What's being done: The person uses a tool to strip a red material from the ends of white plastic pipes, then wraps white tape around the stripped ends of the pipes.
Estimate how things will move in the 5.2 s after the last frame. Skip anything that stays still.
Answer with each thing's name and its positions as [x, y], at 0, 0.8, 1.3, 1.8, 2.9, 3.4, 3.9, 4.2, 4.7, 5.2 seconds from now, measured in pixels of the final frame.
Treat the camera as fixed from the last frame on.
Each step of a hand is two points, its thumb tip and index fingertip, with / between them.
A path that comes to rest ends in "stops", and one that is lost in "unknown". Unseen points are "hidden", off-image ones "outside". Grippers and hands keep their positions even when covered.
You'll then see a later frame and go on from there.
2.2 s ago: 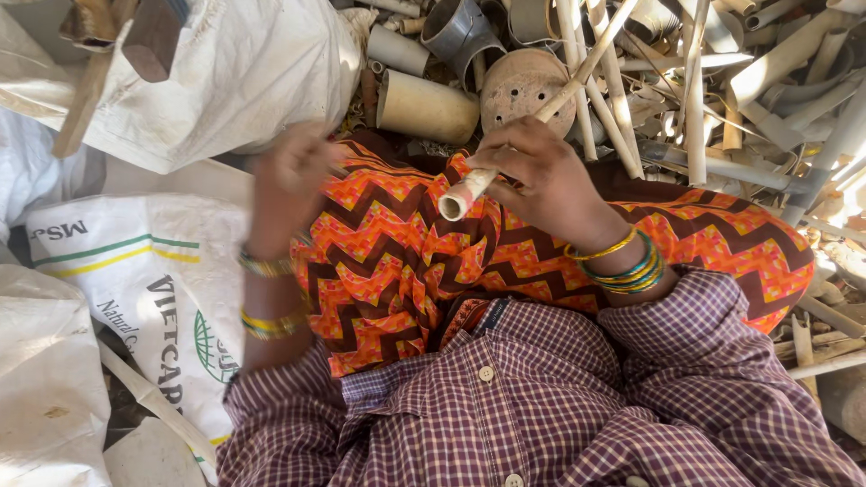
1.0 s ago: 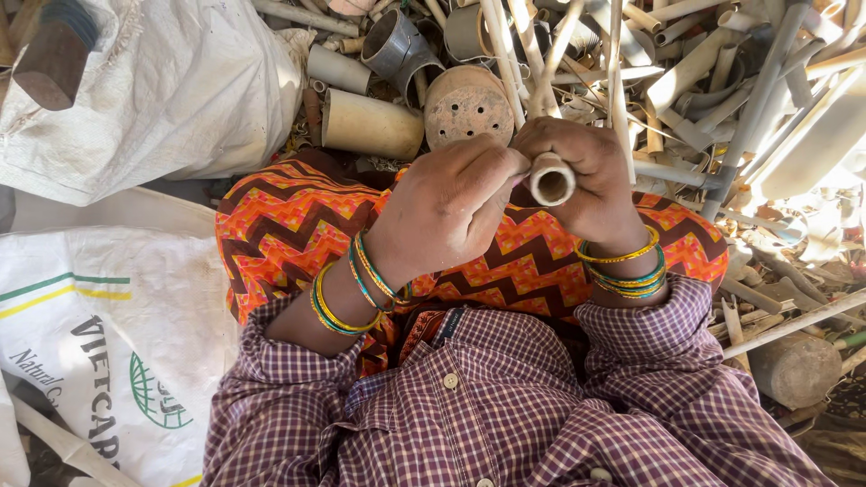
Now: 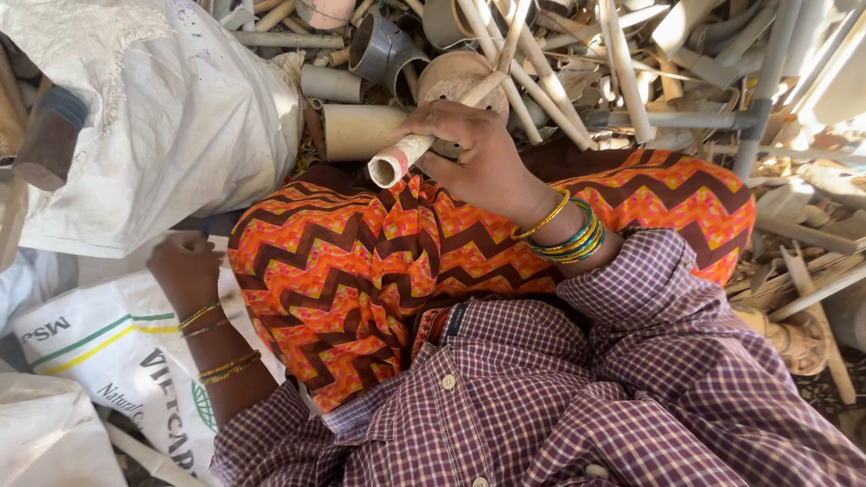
long white plastic pipe: [474, 96] [460, 117] [411, 125] [431, 121] [495, 152] [404, 123] [423, 117] [503, 74] [459, 181] [438, 141]
left hand: [206, 235]/[210, 239] [463, 138]/[451, 100] [433, 130]/[416, 98] [441, 125]/[420, 98] [517, 169]/[513, 128] [394, 117]/[380, 85] [390, 139]/[361, 94] [345, 161]/[284, 93] [316, 209]/[339, 179] [345, 128]/[359, 125]
right hand: [417, 157]/[401, 132] [458, 136]/[465, 95] [410, 156]/[408, 131] [401, 135]/[414, 129] [441, 229]/[437, 223] [636, 23]/outside [456, 129]/[450, 92] [517, 113]/[511, 59] [504, 185]/[491, 125] [444, 152]/[434, 120]

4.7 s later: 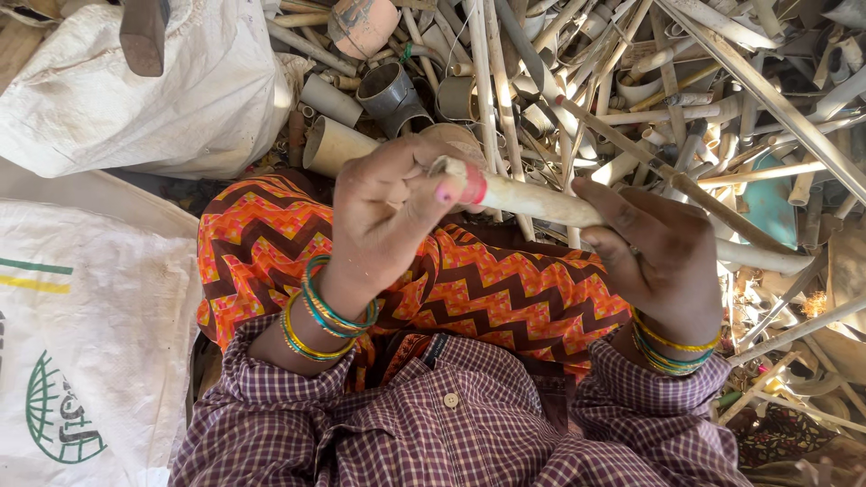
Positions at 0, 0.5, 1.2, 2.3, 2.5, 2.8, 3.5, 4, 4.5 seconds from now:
long white plastic pipe: [568, 210] [498, 176] [553, 201] [539, 191] [536, 190] [532, 190] [523, 192] [541, 188] [516, 183]
left hand: [457, 185]/[469, 169] [441, 131]/[440, 135] [464, 147]/[459, 144] [463, 145]/[469, 124] [467, 155]/[470, 124] [464, 157]/[466, 129] [451, 163]/[463, 141] [463, 155]/[473, 124] [470, 162]/[477, 147]
right hand: [580, 227]/[586, 179] [490, 188]/[493, 159] [471, 169]/[481, 157] [476, 174]/[500, 146] [475, 172]/[497, 140] [473, 172]/[493, 137] [463, 178]/[479, 145] [483, 171]/[497, 137] [499, 185]/[512, 163]

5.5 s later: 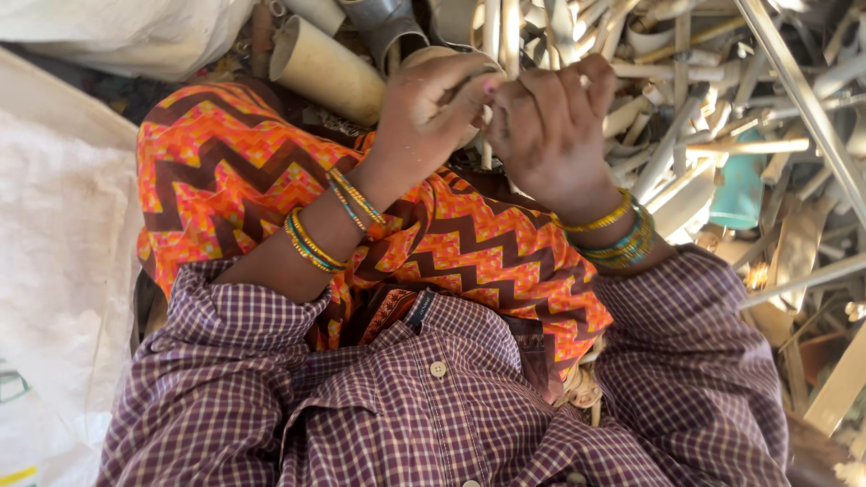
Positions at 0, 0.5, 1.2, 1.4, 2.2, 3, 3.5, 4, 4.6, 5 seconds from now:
long white plastic pipe: [498, 111] [508, 105] [502, 101] [502, 101] [518, 127] [536, 110] [579, 150] [517, 148] [668, 230] [704, 237]
left hand: [495, 80]/[491, 72] [488, 71]/[497, 64] [493, 74]/[498, 74] [491, 74]/[496, 64] [489, 81]/[494, 56] [518, 111]/[518, 108] [463, 37]/[461, 44] outside outside [405, 63]/[401, 61]
right hand: [505, 99]/[512, 95] [497, 100]/[505, 89] [507, 104]/[511, 93] [511, 98]/[511, 89] [496, 126]/[534, 99] [527, 127]/[536, 92] [590, 167]/[576, 137] [511, 159]/[510, 129] [663, 184]/[654, 195] unknown

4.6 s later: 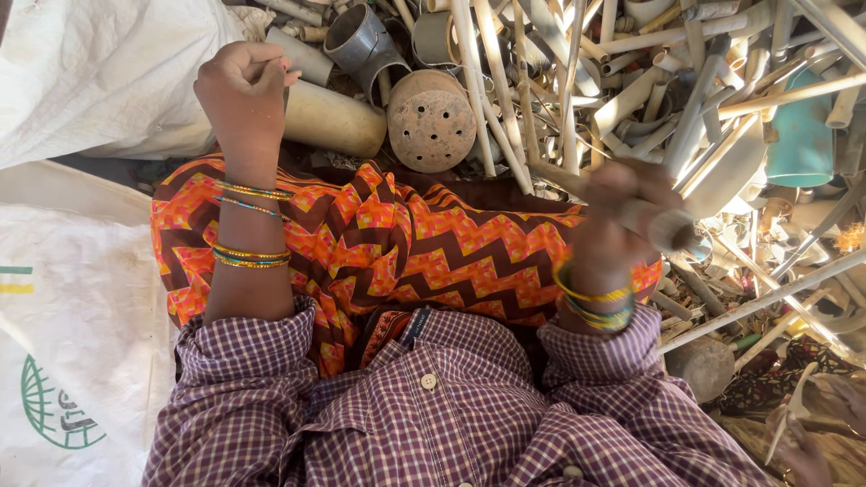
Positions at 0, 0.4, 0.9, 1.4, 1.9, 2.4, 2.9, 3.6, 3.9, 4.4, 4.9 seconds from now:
long white plastic pipe: [625, 210] [681, 210] [734, 211] [499, 96] [452, 108] [435, 112] [415, 108] [411, 102] [409, 99] [404, 96] [411, 92]
strip of red tape: hidden hidden hidden [510, 171] [476, 185] [467, 191] [461, 176] [447, 182] [447, 180] stops
left hand: [277, 55]/[278, 48] [364, 100]/[361, 99] [443, 151]/[439, 144] [456, 142]/[466, 144] [463, 95]/[478, 99] [436, 60]/[441, 65] [416, 68]/[394, 49] [430, 72]/[414, 63] [432, 74]/[413, 59] [420, 64]/[402, 64] [438, 73]/[421, 67]

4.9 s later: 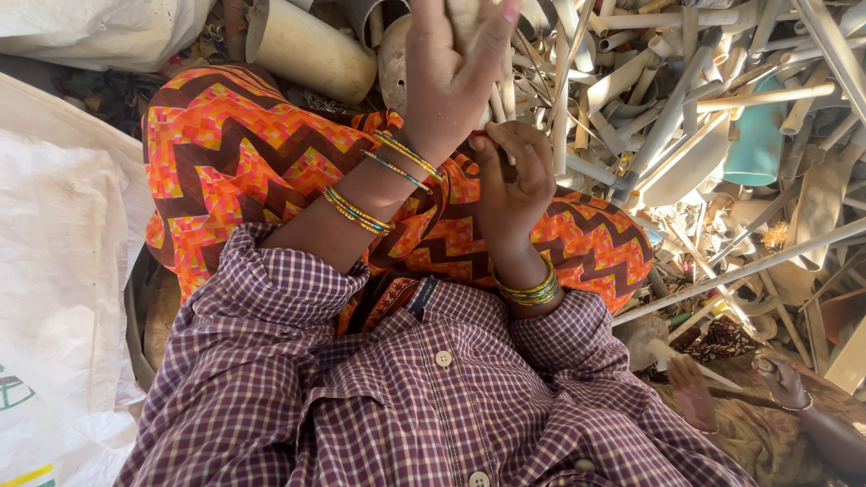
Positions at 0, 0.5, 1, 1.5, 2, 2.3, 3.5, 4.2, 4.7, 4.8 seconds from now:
long white plastic pipe: [467, 34] [470, 41] [467, 53] [459, 53] [461, 54] [453, 32] outside outside outside outside
strip of red tape: [479, 137] [471, 156] [481, 146] [500, 136] [479, 171] [446, 307] [166, 172] hidden hidden hidden
left hand: [507, 17]/[484, 6] [497, 12]/outside outside/[461, 0] outside/[477, 6] outside/[474, 4] outside [537, 34]/outside [550, 23]/outside [571, 117]/[575, 42] [574, 127]/[583, 55]
right hand: [480, 141]/[489, 127] [473, 172]/[475, 172] [442, 180]/[440, 171] [533, 123]/[537, 118] [499, 222]/[495, 225] [484, 302]/[515, 287] [179, 151]/[176, 141] [174, 126]/[146, 110] outside outside

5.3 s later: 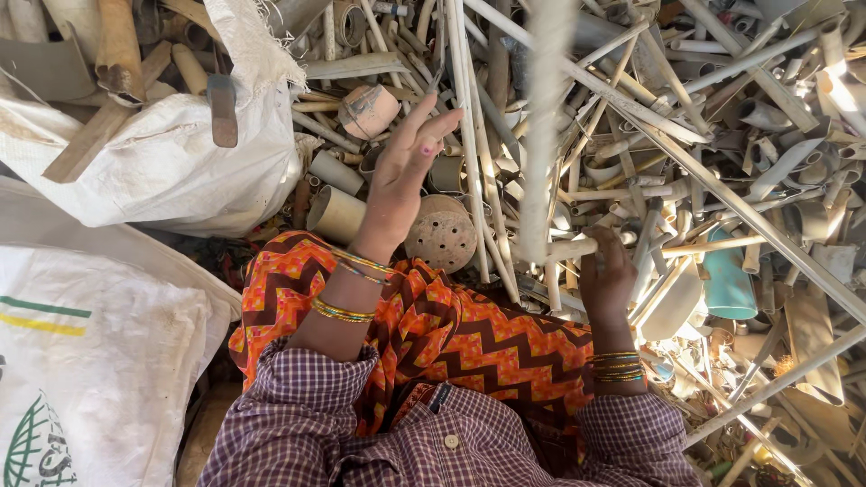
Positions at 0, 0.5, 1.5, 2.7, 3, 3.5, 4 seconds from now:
long white plastic pipe: [544, 108] [407, 127] [535, 110] [518, 106] [499, 105] [519, 119] [504, 133]
left hand: [426, 142]/[434, 95] [433, 145]/[434, 147] [502, 212]/[491, 197] [497, 222]/[475, 204] [498, 221]/[479, 214] [465, 194]/[463, 155] [477, 217]/[473, 213]
right hand: [598, 249]/[592, 231] [576, 250]/[582, 231] [513, 168]/[506, 166] [472, 174]/[466, 170] [511, 163]/[498, 165] [481, 219]/[485, 207] [482, 224]/[489, 211]

